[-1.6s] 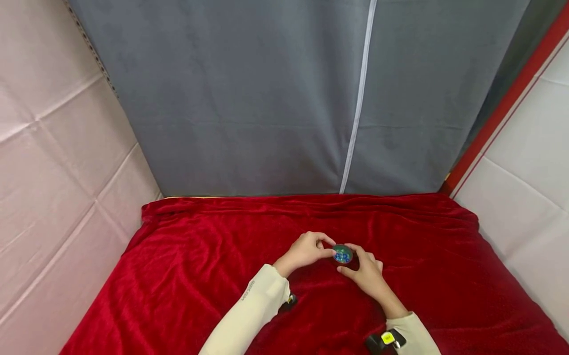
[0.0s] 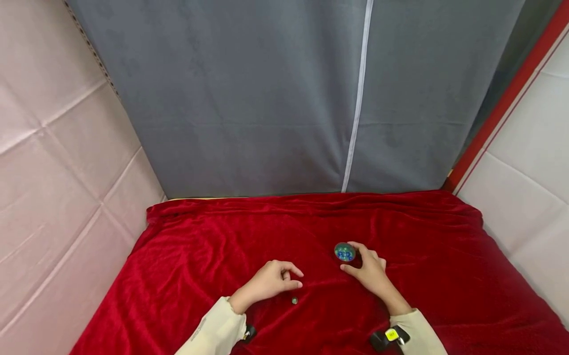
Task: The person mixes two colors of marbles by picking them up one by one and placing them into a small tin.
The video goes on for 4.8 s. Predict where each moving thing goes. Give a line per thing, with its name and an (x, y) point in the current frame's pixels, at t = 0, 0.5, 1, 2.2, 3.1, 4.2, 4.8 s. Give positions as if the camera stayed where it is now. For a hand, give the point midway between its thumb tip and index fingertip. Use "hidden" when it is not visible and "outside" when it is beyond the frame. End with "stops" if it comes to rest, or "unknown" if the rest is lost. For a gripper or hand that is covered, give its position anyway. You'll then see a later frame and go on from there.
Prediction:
small green glass marble: (294, 301) (294, 301) hidden (294, 303) (303, 278) (336, 248) (342, 244)
left hand: (302, 284) (297, 295) (296, 302) (294, 309) (304, 283) (338, 252) (344, 247)

